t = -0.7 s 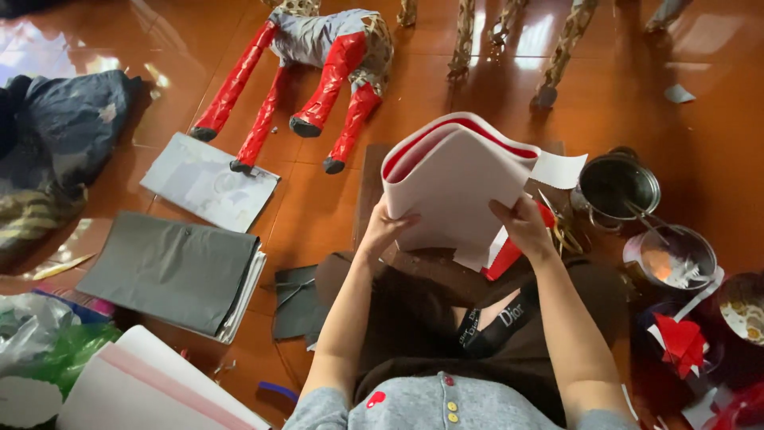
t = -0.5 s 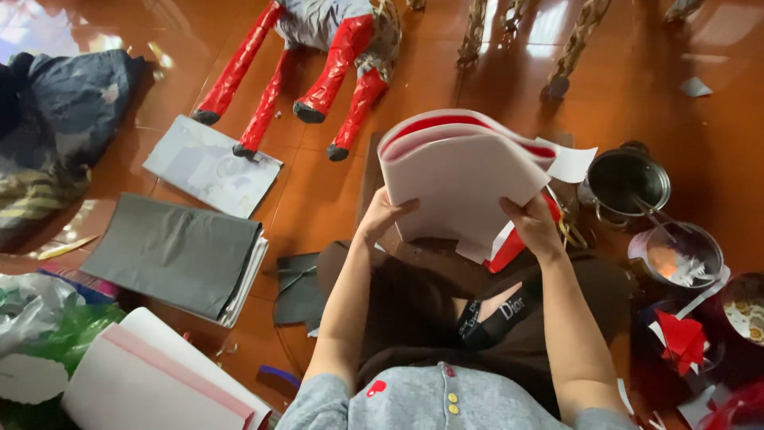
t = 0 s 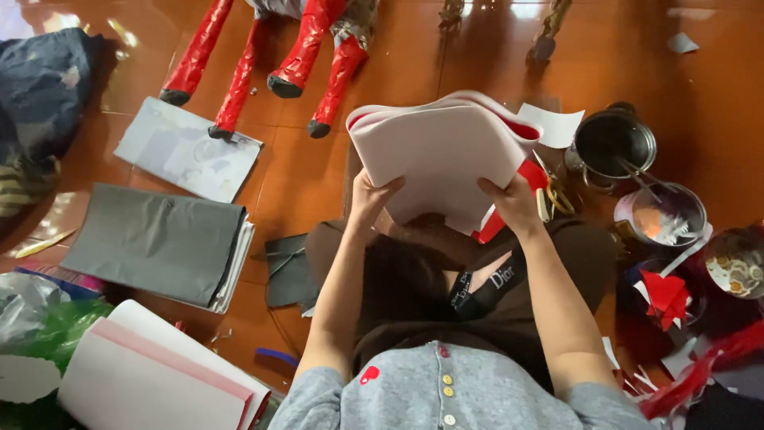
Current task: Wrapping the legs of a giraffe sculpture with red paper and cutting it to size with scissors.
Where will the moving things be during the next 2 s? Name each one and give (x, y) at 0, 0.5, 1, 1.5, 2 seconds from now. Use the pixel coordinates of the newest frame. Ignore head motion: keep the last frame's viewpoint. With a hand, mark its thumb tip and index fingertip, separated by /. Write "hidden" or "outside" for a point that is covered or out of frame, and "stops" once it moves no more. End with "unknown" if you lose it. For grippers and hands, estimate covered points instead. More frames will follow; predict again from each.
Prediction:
folded stack of white-backed red paper: (441, 161) (443, 159) (448, 165) (397, 124) (425, 158)
left hand: (408, 184)/(394, 161) (409, 193)/(402, 181) (407, 195)/(405, 163) (366, 132)/(357, 135) (388, 181)/(379, 181)
right hand: (481, 185)/(483, 169) (482, 189)/(483, 166) (491, 178)/(485, 176) (466, 158)/(476, 149) (492, 148)/(493, 139)

